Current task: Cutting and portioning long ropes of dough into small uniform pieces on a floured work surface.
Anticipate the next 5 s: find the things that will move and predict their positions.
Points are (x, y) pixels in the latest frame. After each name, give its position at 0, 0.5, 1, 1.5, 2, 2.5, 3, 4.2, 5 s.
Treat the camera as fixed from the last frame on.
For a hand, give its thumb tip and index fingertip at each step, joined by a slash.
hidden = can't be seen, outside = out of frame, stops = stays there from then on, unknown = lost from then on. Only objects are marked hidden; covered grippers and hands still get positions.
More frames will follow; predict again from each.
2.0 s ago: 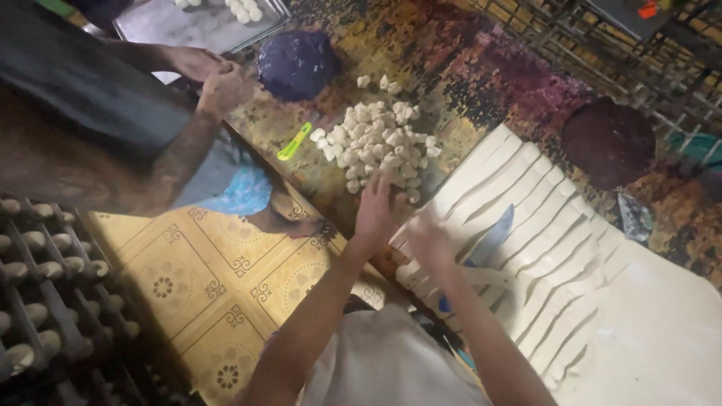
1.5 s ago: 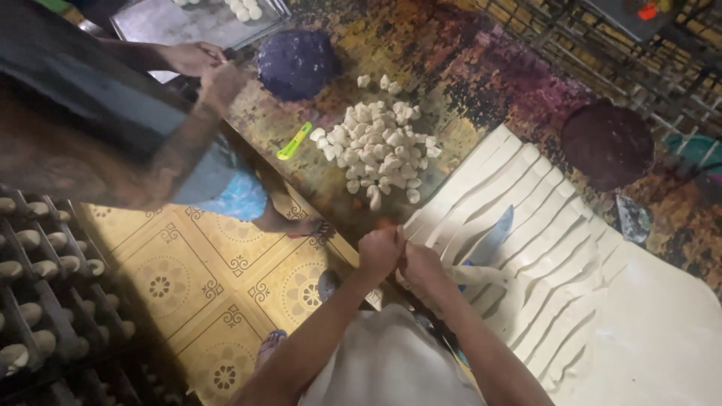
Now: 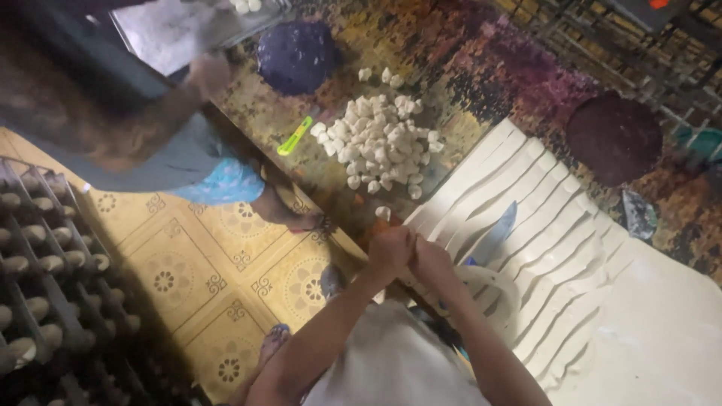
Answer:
long dough rope: (483, 277) (488, 296) (482, 294) (483, 299) (433, 254) (446, 233) (480, 303) (413, 248) (414, 249)
left hand: (414, 231)/(404, 242) (415, 219)/(401, 202) (403, 220)/(395, 233) (415, 236)/(410, 246) (412, 204)/(406, 220) (415, 200)/(407, 184) (414, 233)/(405, 245) (416, 199)/(413, 196) (420, 198)/(414, 203)
right hand: (408, 255)/(416, 251) (414, 218)/(417, 220) (399, 254)/(405, 261) (407, 255)/(411, 247) (414, 255)/(419, 244) (435, 235)/(448, 209) (413, 261)/(416, 258) (424, 250)/(436, 251) (414, 254)/(422, 256)

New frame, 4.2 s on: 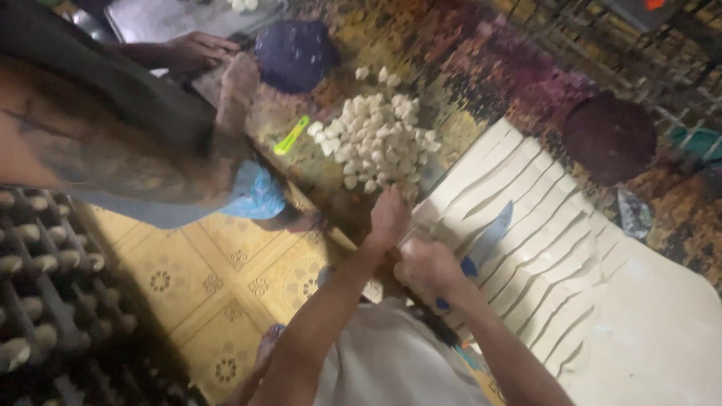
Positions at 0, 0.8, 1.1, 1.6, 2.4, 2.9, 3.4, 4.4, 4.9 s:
long dough rope: (408, 250) (409, 251) (419, 246) (423, 259) (422, 255) (416, 257) (418, 257) (414, 255) (418, 249)
left hand: (410, 201)/(407, 198) (414, 200)/(409, 205) (414, 243)/(416, 236) (423, 237)/(412, 251) (423, 234)/(413, 250) (425, 234)/(423, 227) (419, 230)/(411, 242) (413, 223)/(405, 236) (421, 244)/(416, 244)
right hand: (419, 252)/(431, 252) (409, 256)/(417, 258) (412, 257)/(419, 237) (419, 267)/(424, 258) (416, 265)/(421, 251) (427, 246)/(427, 230) (430, 266)/(424, 261) (410, 258)/(413, 261) (414, 258)/(418, 244)

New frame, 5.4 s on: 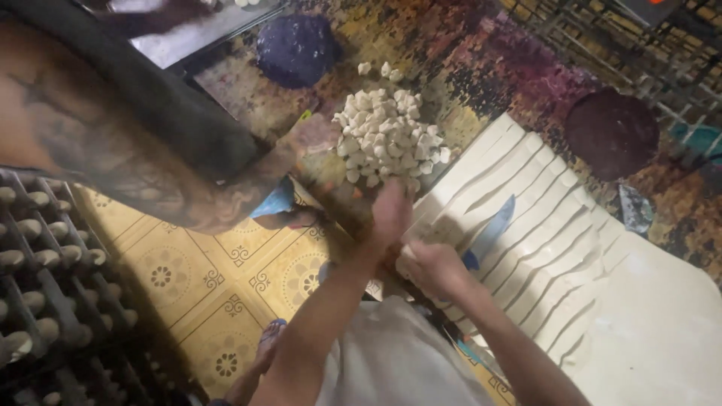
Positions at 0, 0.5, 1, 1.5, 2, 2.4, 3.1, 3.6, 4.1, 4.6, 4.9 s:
long dough rope: (408, 251) (420, 251) (437, 223) (420, 248) (429, 241) (413, 243) (414, 254) (414, 262) (417, 257) (417, 252) (407, 265)
left hand: (411, 196)/(405, 196) (424, 232)/(414, 248) (419, 202)/(407, 178) (421, 232)/(409, 243) (423, 224)/(418, 206) (415, 233)/(407, 243) (418, 263)/(419, 250) (417, 239)/(406, 257) (416, 250)/(415, 235) (419, 239)/(408, 253) (415, 211)/(409, 221)
right hand: (412, 245)/(420, 254) (415, 261)/(423, 247) (418, 234)/(429, 221) (421, 260)/(421, 254) (421, 246)/(433, 221) (416, 261)/(417, 243) (411, 266)/(414, 247) (411, 266)/(415, 271) (419, 265)/(423, 250) (408, 263)/(415, 266) (406, 272)/(415, 278)

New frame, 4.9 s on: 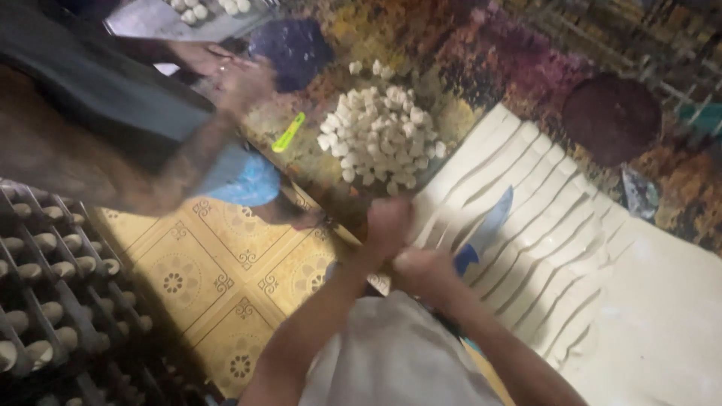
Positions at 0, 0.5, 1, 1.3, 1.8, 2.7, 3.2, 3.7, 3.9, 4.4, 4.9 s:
long dough rope: (474, 180) (474, 180) (474, 180) (474, 180) (474, 180) (474, 180) (454, 188) (418, 187) (398, 213) (380, 209) (375, 206)
pile of small dough pieces: (379, 133) (379, 133) (379, 123) (371, 126) (363, 65) (366, 91) stops
left hand: (409, 205)/(404, 215) (384, 239)/(380, 232) (388, 147)/(370, 103) (372, 117)/(371, 98) (345, 67)/(330, 37) (454, 166)/(459, 161) (534, 134)/(544, 125) (350, 189)/(347, 180) (306, 221)/(302, 204) (321, 202)/(313, 190) (405, 234)/(402, 209)
right hand: (402, 266)/(410, 272) (427, 264)/(426, 250) (412, 164)/(437, 151) (393, 148)/(403, 148) (389, 64)/(394, 42) (468, 215)/(470, 209) (544, 269)/(547, 253) (428, 229)/(434, 227) (416, 229)/(421, 227) (421, 226)/(432, 203) (436, 249)/(435, 239)

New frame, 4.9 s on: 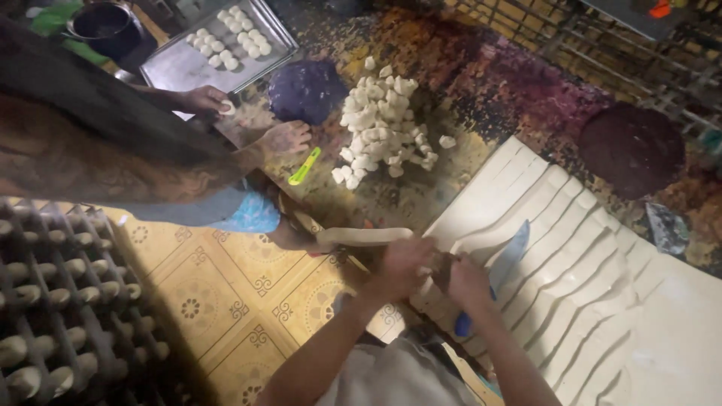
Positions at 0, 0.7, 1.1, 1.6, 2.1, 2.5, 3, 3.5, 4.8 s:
long dough rope: (389, 236) (377, 242) (394, 250) (426, 276) (453, 258) (460, 255) (460, 253) (460, 251) (456, 256)
left hand: (421, 268)/(416, 243) (381, 291)/(397, 280) (360, 253)/(356, 228) (334, 257)/(330, 246) (344, 254)/(343, 277) (362, 261)/(356, 279) (349, 264)/(351, 260) (352, 237)/(351, 248) (363, 258)/(354, 261)
right hand: (452, 282)/(451, 271) (418, 297)/(426, 264) (417, 282)/(415, 272) (469, 268)/(477, 253) (343, 295)/(346, 254) (357, 292)/(361, 287) (344, 277)/(349, 263) (340, 280)/(354, 281) (363, 277)/(363, 266)

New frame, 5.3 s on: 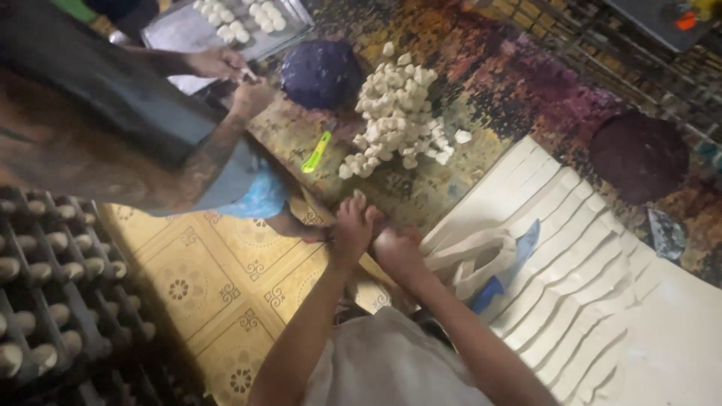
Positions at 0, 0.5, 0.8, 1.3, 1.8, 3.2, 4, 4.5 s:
left hand: (374, 209)/(363, 206) (381, 237)/(374, 258) (377, 211)/(366, 208) (384, 235)/(380, 254) (390, 251)/(391, 237) (381, 207)/(377, 218) (379, 207)/(376, 207) (395, 230)/(386, 249)
right hand: (373, 255)/(381, 246) (379, 270)/(383, 263) (379, 258)/(376, 241) (380, 265)/(384, 264) (387, 260)/(392, 241) (385, 273)/(380, 269) (372, 270)/(374, 260) (388, 260)/(397, 258)

